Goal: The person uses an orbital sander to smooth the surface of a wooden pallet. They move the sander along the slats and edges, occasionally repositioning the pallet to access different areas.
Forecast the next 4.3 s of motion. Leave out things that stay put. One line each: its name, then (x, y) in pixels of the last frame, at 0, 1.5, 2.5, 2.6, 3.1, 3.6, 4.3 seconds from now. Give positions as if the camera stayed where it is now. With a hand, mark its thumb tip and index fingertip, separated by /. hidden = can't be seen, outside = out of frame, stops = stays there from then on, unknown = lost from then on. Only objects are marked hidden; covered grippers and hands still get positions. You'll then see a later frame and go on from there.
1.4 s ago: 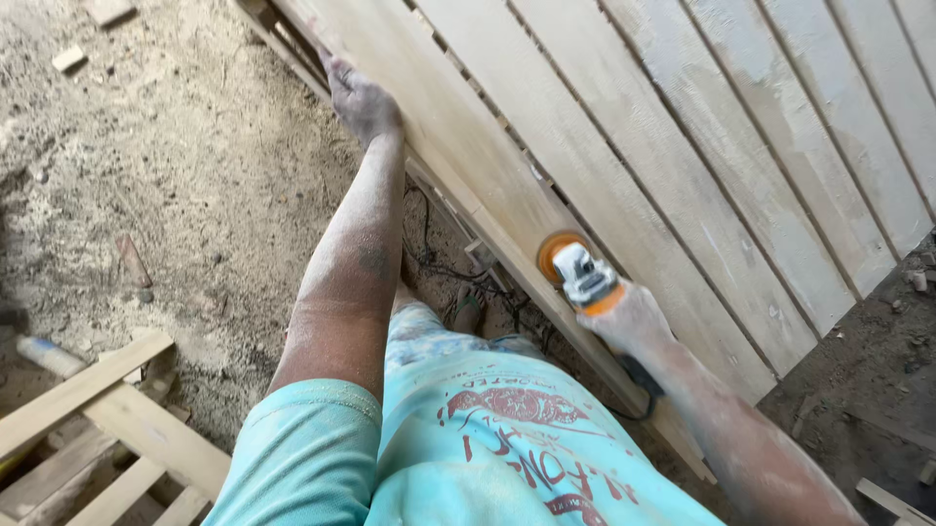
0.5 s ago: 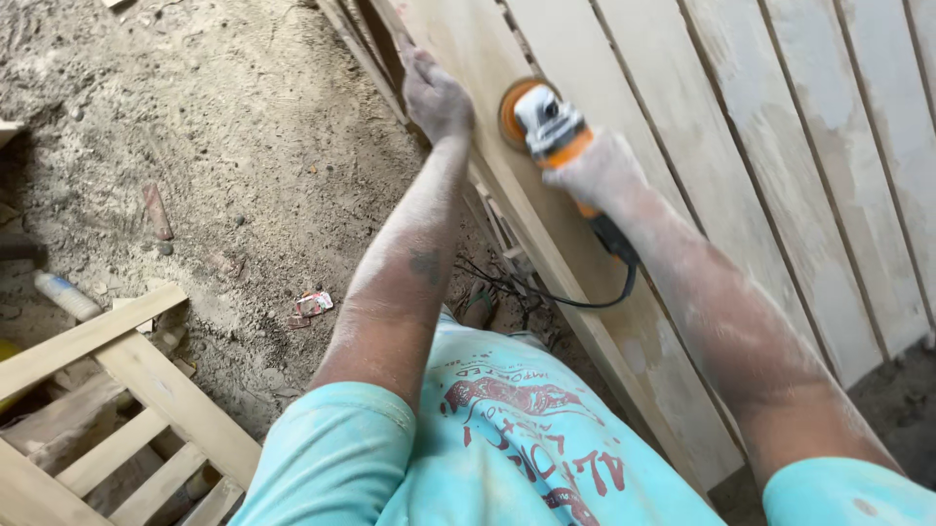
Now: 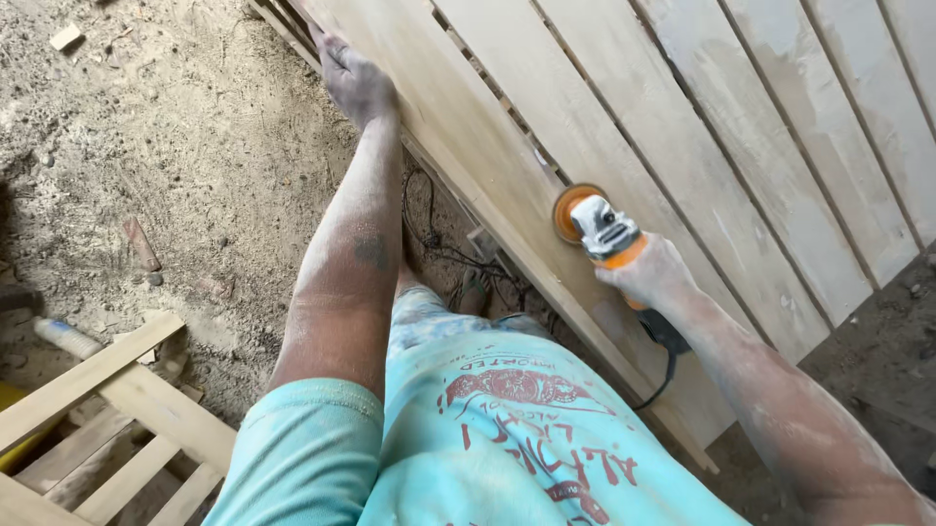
orange and silver electric sander: (610, 238) (504, 53) (518, 174) (556, 233) (642, 347) (530, 159) (627, 310)
black power cord: (658, 390) (589, 257) (576, 328) (609, 381) (677, 476) (659, 390) (718, 493)
left hand: (332, 48)/(318, 38) (333, 42)/(314, 27) (335, 42)/(318, 22) (340, 48)/(334, 24) (394, 121)/(375, 106) (388, 100)/(372, 98) (440, 160)/(413, 149)
right hand: (598, 276)/(612, 257) (505, 104)/(526, 81) (515, 211)/(518, 193) (549, 264)/(564, 244) (636, 372)/(650, 354) (527, 199)/(541, 179) (622, 346)/(635, 325)

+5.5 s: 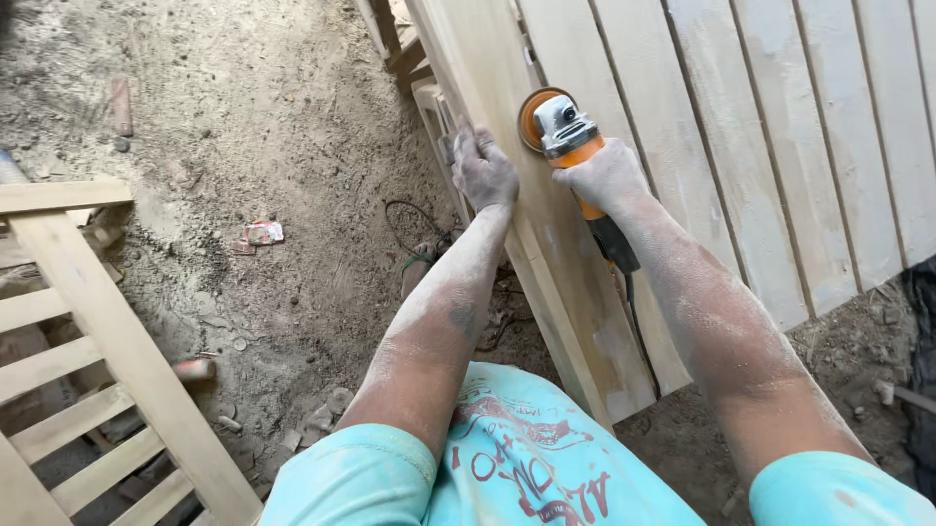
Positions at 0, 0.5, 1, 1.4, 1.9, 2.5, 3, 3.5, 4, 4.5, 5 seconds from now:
orange and silver electric sander: (569, 139) (621, 324) (654, 443) (634, 321) (623, 293) (676, 441) (645, 351) (664, 459) (652, 423) (661, 431) (635, 416)
black power cord: (642, 343) (645, 437) (648, 520) (645, 430) hidden hidden (635, 459) (629, 488) (623, 518) (641, 519) hidden
right hand: (557, 180)/(576, 173) (610, 352)/(627, 335) (635, 467)/(651, 445) (618, 343)/(634, 331) (612, 325)/(626, 309) (662, 473)/(677, 453) (629, 384)/(644, 371) (646, 484)/(661, 470) (638, 450)/(654, 440) (637, 459)/(654, 454) (622, 446)/(640, 430)

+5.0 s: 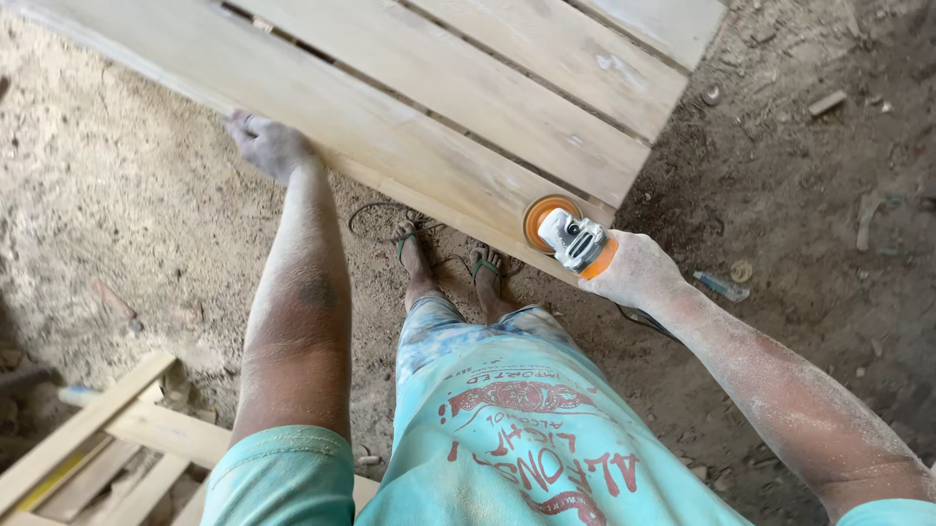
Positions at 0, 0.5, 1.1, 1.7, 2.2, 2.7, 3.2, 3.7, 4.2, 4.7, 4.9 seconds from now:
orange and silver electric sander: (581, 244) (416, 156) (334, 110) (546, 221) (305, 98) (393, 142) (601, 223) (432, 91) (440, 132) (637, 219) (646, 206)
black power cord: hidden hidden hidden hidden (495, 215) (565, 268) (628, 316) (634, 311) (639, 306) (645, 302) (637, 314)
right hand: (583, 280)/(596, 253) (423, 190)/(436, 167) (362, 158)/(375, 136) (549, 258)/(552, 237) (325, 142)/(341, 116) (413, 184)/(419, 166) (590, 263)/(608, 246) (439, 137)/(448, 110) (456, 170)/(453, 147) (627, 261)/(644, 236) (629, 247)/(652, 233)

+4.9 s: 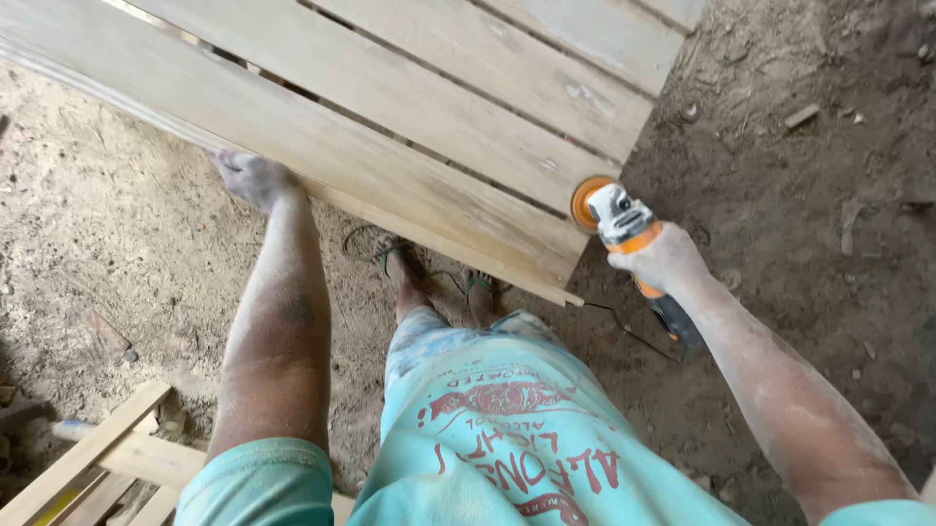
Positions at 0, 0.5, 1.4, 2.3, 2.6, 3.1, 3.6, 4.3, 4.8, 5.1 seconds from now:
orange and silver electric sander: (624, 224) (669, 248) (448, 177) (510, 214) (411, 149) (338, 137) (515, 236) (246, 89) (301, 122) (461, 211)
black power cord: (622, 327) (610, 364) hidden (585, 291) (560, 266) (505, 213) (475, 205) (436, 195) (468, 216) (471, 214)
left hand: (224, 156)/(216, 148) (222, 162)/(215, 152) (225, 153)/(212, 152) (231, 155)/(233, 148) (244, 159)/(259, 156) (232, 152)/(215, 151) stops
right hand: (610, 263)/(632, 249) (640, 277)/(659, 262) (462, 217)/(476, 196) (513, 240)/(524, 219) (420, 184)/(433, 162) (357, 175)/(362, 149) (517, 259)/(514, 239) (273, 128)/(277, 98) (321, 148)/(321, 136) (468, 239)/(471, 217)

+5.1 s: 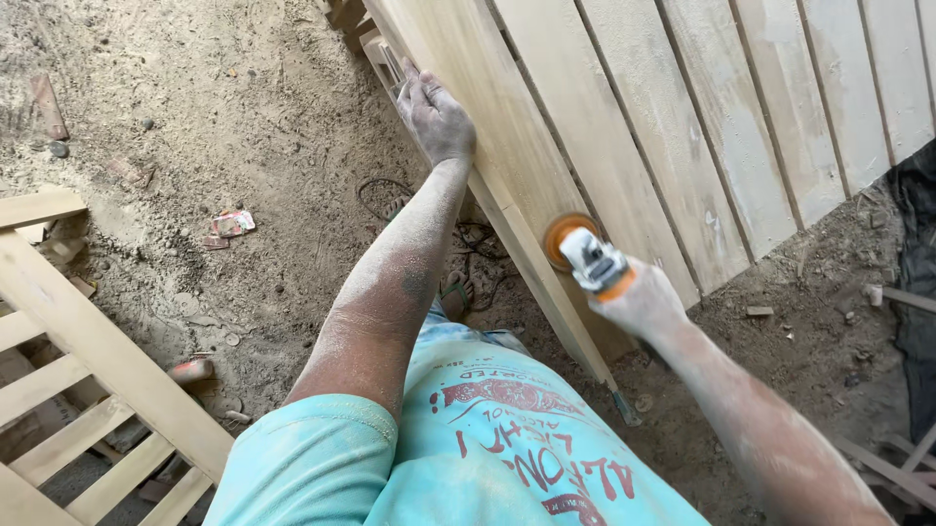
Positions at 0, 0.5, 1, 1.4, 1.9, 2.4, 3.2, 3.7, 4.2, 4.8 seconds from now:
orange and silver electric sander: (598, 267) (530, 117) outside outside (633, 291) (756, 408) (663, 368) (641, 323) (574, 183) outside
black power cord: (631, 287) (636, 287) (573, 143) (614, 208) hidden hidden (462, 408) (479, 427) (392, 306) (207, 108)
left hand: (426, 77)/(403, 60) (425, 76)/(402, 58) (435, 75)/(406, 58) (435, 78)/(408, 59) (437, 83)/(412, 65) (579, 400)/(574, 382) (337, 371)/(311, 411) (338, 398)/(302, 435) (220, 261)/(187, 297) outside
right hand: (590, 295)/(602, 278) (529, 158)/(542, 139) outside (489, 32)/(505, 7) (626, 317)/(636, 291) (724, 425)/(727, 401) (648, 403)/(662, 377) (630, 356)/(645, 336) (567, 221)/(582, 199) outside

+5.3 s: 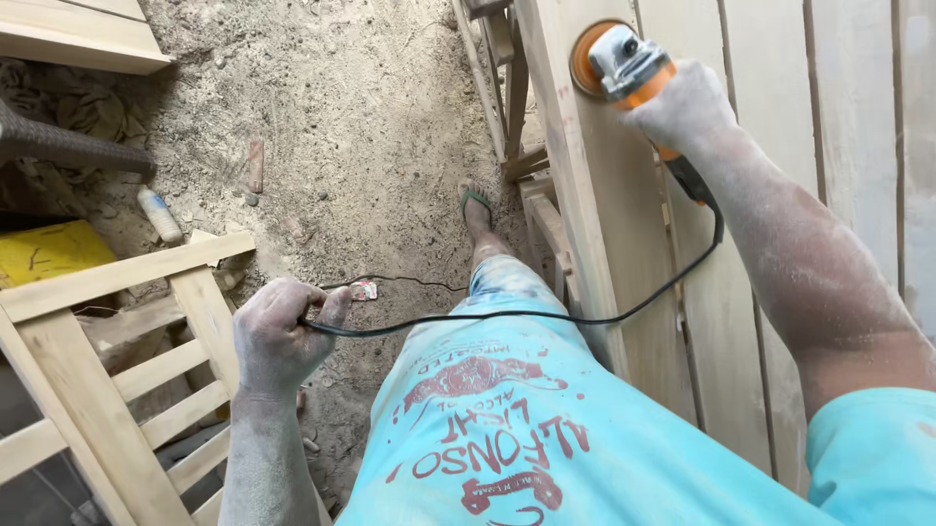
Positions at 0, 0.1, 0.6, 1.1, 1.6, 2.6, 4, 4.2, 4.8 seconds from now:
orange and silver electric sander: (636, 72) (628, 32) outside outside outside (658, 157) outside (599, 4) (640, 247)
black power cord: (475, 316) (478, 270) (437, 39) outside outside (519, 109) (484, 92) (507, 155) (516, 342)
left hand: (350, 294)/(320, 309) (345, 243)/(313, 258) (292, 11)/(261, 24) outside outside outside outside (508, 43)/outside (551, 277)/(636, 255)
right hand: (624, 123)/(655, 107) (617, 83)/(646, 62) outside outside outside (631, 173)/(660, 178) outside/(580, 6) (563, 68)/(587, 84) (609, 273)/(614, 285)

